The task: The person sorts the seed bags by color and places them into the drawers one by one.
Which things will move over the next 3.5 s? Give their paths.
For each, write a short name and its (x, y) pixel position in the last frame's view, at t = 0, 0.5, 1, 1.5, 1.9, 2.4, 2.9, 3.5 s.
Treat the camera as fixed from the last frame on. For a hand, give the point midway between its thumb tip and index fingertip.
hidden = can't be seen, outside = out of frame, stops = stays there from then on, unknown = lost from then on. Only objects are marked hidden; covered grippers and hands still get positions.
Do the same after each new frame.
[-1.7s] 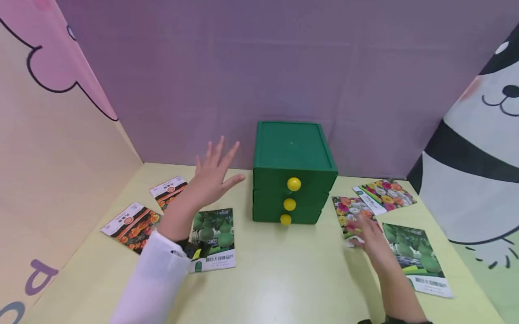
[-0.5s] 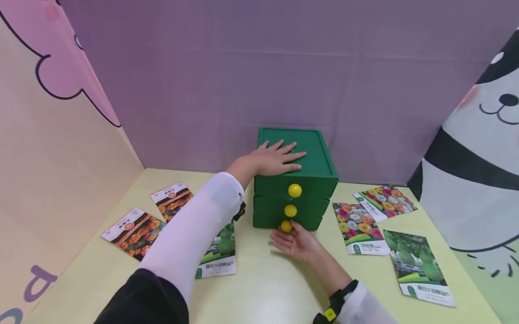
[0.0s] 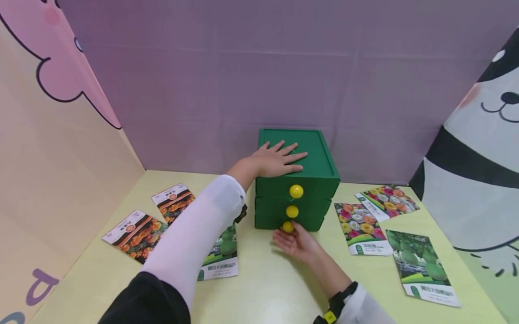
green drawer with yellow knob: (288, 222) (289, 229) (292, 249) (293, 266) (295, 276) (296, 284) stops
right hand: (288, 225) (289, 231) (292, 252) (291, 274) (292, 286) (294, 297) (294, 304) unknown

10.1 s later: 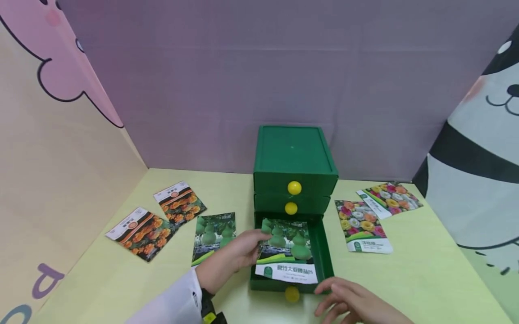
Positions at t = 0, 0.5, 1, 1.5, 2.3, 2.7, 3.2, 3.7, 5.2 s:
left hand: (269, 233) (276, 229) (278, 228) (281, 227) (199, 194) (202, 208) (209, 230) (207, 236) (210, 224)
right hand: (325, 285) (302, 307) (301, 306) (301, 305) (299, 304) (300, 303) (301, 305) (303, 261) (263, 244)

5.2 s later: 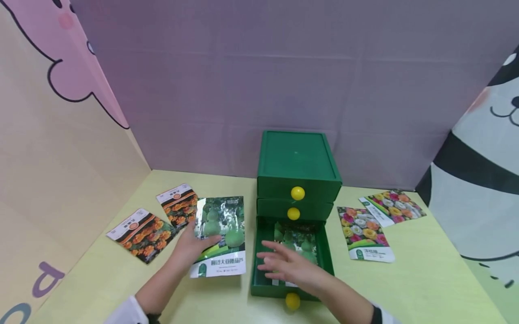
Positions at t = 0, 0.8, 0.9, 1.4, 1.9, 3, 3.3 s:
green gourd seed packet: (219, 236) (250, 248) (253, 250) (263, 255) (276, 262) (295, 252) hidden
left hand: (212, 227) (244, 238) (246, 240) (254, 244) (255, 241) (301, 158) unknown
right hand: (265, 249) (273, 250) (276, 252) (286, 259) (302, 267) (318, 253) unknown

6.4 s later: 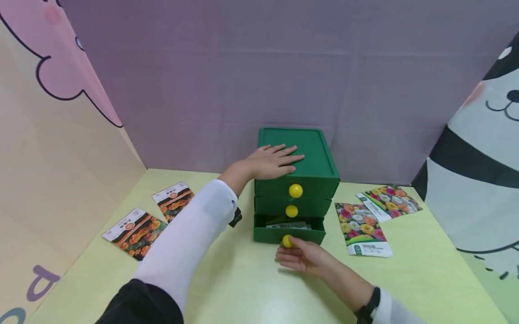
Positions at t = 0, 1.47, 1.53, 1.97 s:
green drawer with yellow knob: (289, 235) (288, 223) (282, 223) (282, 223)
right hand: (287, 240) (285, 229) (286, 228) (290, 211)

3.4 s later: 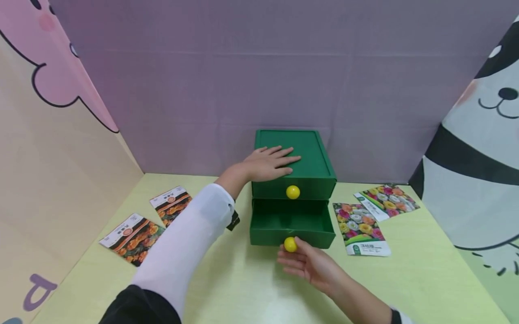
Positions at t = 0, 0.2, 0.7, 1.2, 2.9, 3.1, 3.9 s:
green drawer with yellow knob: hidden (293, 246) (295, 264) (294, 268) stops

